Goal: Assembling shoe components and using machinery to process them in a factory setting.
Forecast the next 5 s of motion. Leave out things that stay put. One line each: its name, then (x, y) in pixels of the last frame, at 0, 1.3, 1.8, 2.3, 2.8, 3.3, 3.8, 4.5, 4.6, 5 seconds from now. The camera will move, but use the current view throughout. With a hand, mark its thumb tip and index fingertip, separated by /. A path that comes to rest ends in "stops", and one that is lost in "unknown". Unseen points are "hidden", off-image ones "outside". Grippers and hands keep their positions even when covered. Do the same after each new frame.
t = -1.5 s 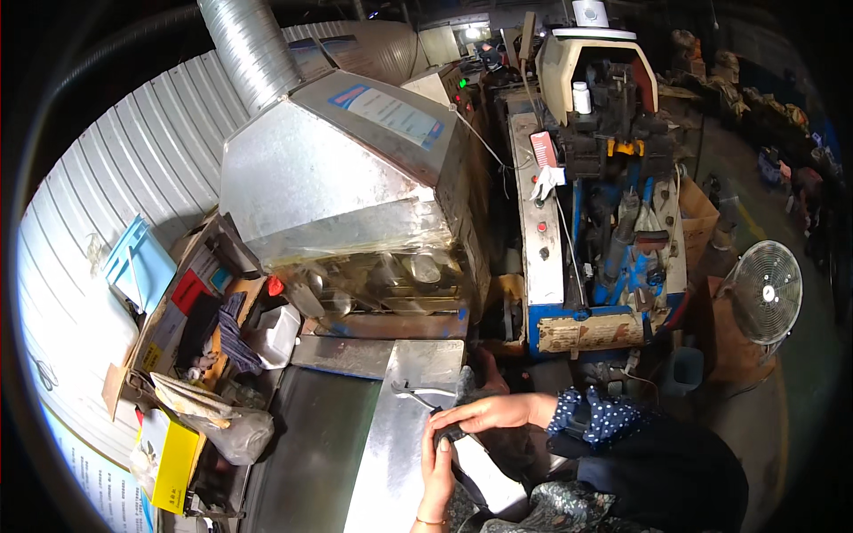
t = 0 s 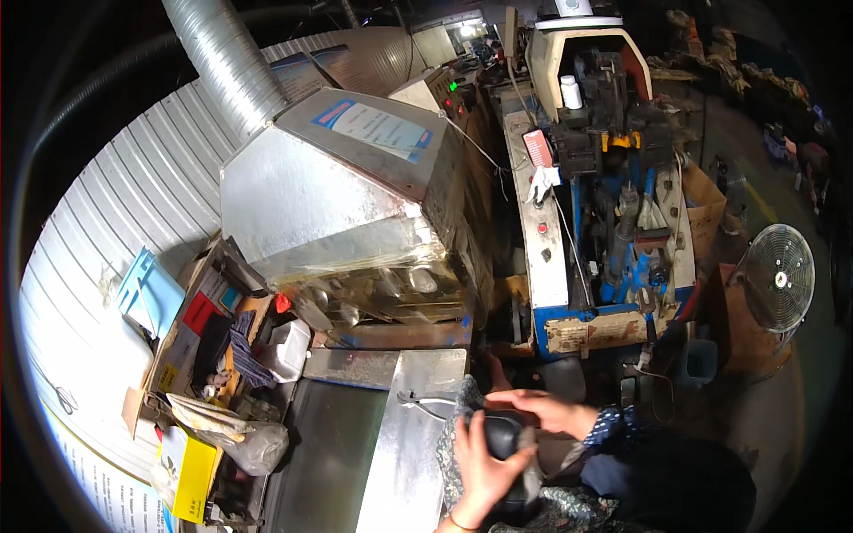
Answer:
black shoe with white insole: (504, 453) (562, 458) (474, 366) (404, 324) (396, 317) stops
left hand: (530, 452)/(482, 416) (438, 437)/(421, 425) (441, 435)/(424, 423) (445, 437)/(429, 425) (443, 434)/(427, 422) (442, 455)/(428, 440) (432, 484)/(422, 471) stops
right hand: (514, 398)/(489, 400) (600, 418)/(591, 428) (515, 344)/(508, 339) (403, 332)/(410, 307) (459, 433)/(454, 429) (470, 476)/(466, 474) (474, 477)/(468, 475) (635, 334)/(657, 316) (637, 332)/(653, 320) (638, 323)/(642, 324)

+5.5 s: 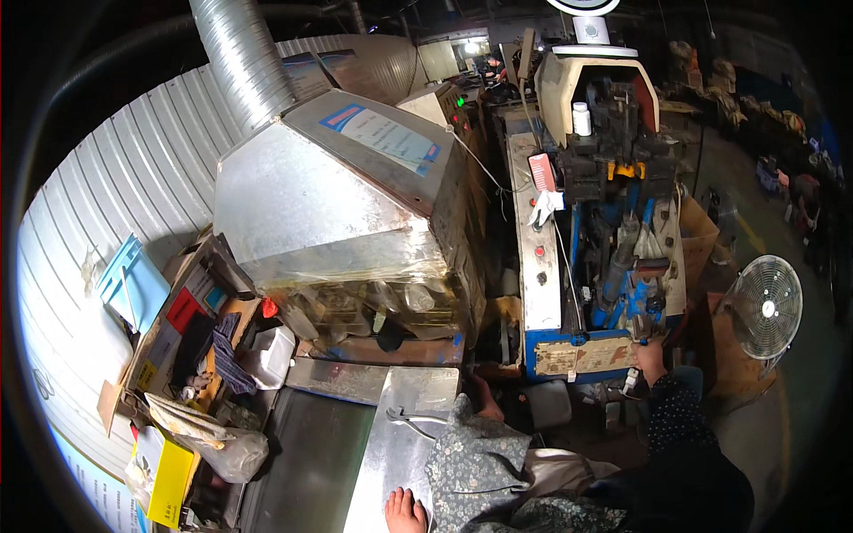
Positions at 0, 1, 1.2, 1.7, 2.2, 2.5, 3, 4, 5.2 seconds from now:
black shoe with white insole: hidden hidden hidden hidden outside outside outside (496, 489) (472, 482)
left hand: (418, 504)/(408, 491) (417, 505)/(407, 494) (416, 505)/(406, 493) (416, 505)/(406, 494) (408, 508)/(401, 497) outside outside (497, 471)/(446, 432) (494, 490)/(443, 463)
right hand: (632, 346)/(635, 347) (631, 347)/(634, 349) (631, 348)/(634, 350) (631, 347)/(633, 351) (642, 338)/(645, 348) (648, 326)/(645, 330) (651, 346)/(653, 339) (475, 461)/(465, 435) (477, 497)/(455, 469)

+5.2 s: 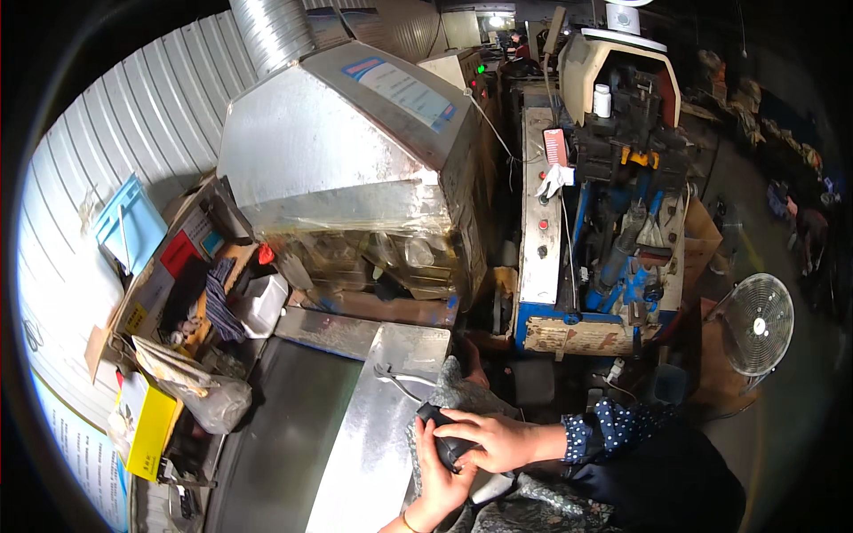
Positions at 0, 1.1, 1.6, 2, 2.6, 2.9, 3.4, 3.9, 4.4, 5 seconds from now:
black shoe with white insole: (456, 446) (482, 457) (478, 452) (455, 454) (458, 461) (468, 463) (465, 463) (480, 461) (554, 457) (467, 342)
left hand: (475, 458)/(427, 425) (457, 434)/(432, 413) (409, 423)/(421, 401) (444, 456)/(416, 436) (408, 417)/(423, 402) (439, 423)/(434, 403) (435, 420)/(432, 404) (482, 431)/(444, 401) (458, 407)/(450, 387) (420, 415)/(401, 400)
right hand: (458, 464)/(438, 431) (470, 436)/(472, 420) (480, 443)/(479, 425) (466, 450)/(469, 422) (470, 456)/(472, 418) (448, 412)/(428, 404) (444, 422)/(425, 408) (477, 415)/(453, 395) (589, 423)/(576, 431) (506, 327)/(498, 321)

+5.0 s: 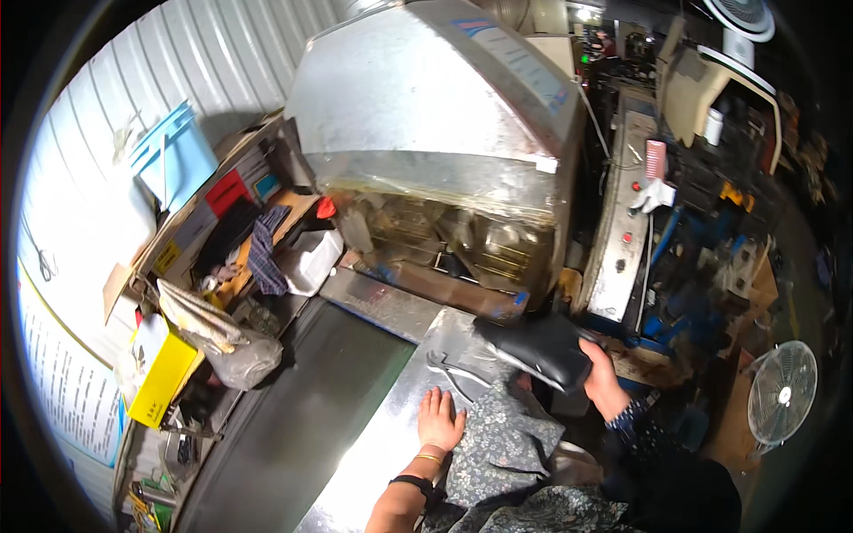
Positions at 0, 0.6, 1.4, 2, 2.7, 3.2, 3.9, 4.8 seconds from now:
black shoe with white insole: (537, 349) (491, 273) stops
right hand: (582, 342)/(572, 333) (483, 338)/(483, 328) (672, 382)/(695, 372) (675, 372)/(677, 376) (675, 371)/(677, 375) (677, 372)/(678, 375) (684, 370)/(687, 373) (683, 372)/(687, 374)

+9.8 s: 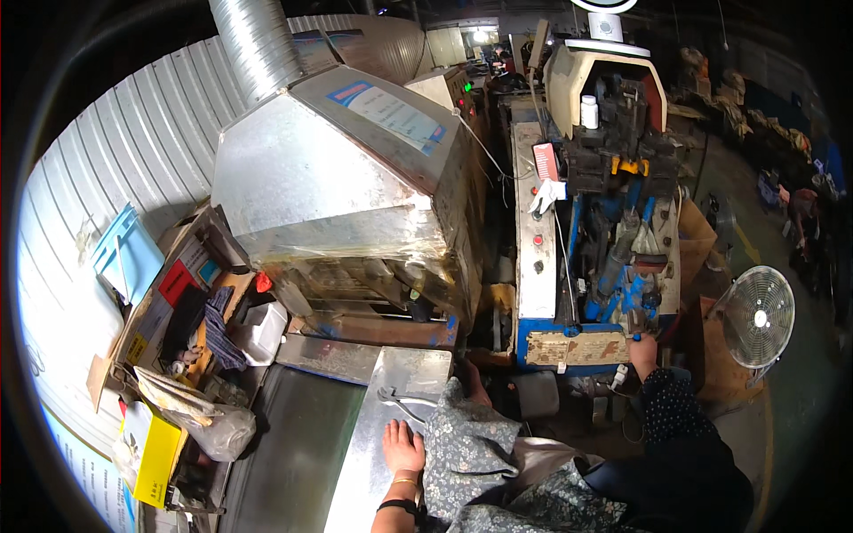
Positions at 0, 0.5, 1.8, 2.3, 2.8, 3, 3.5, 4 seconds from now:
right hand: (630, 340)/(633, 343) (630, 339)/(635, 341) (629, 342)/(630, 345) (629, 341)/(630, 345) (627, 341)/(629, 347) (629, 340)/(631, 347) (636, 334)/(637, 339) (642, 325)/(651, 327)

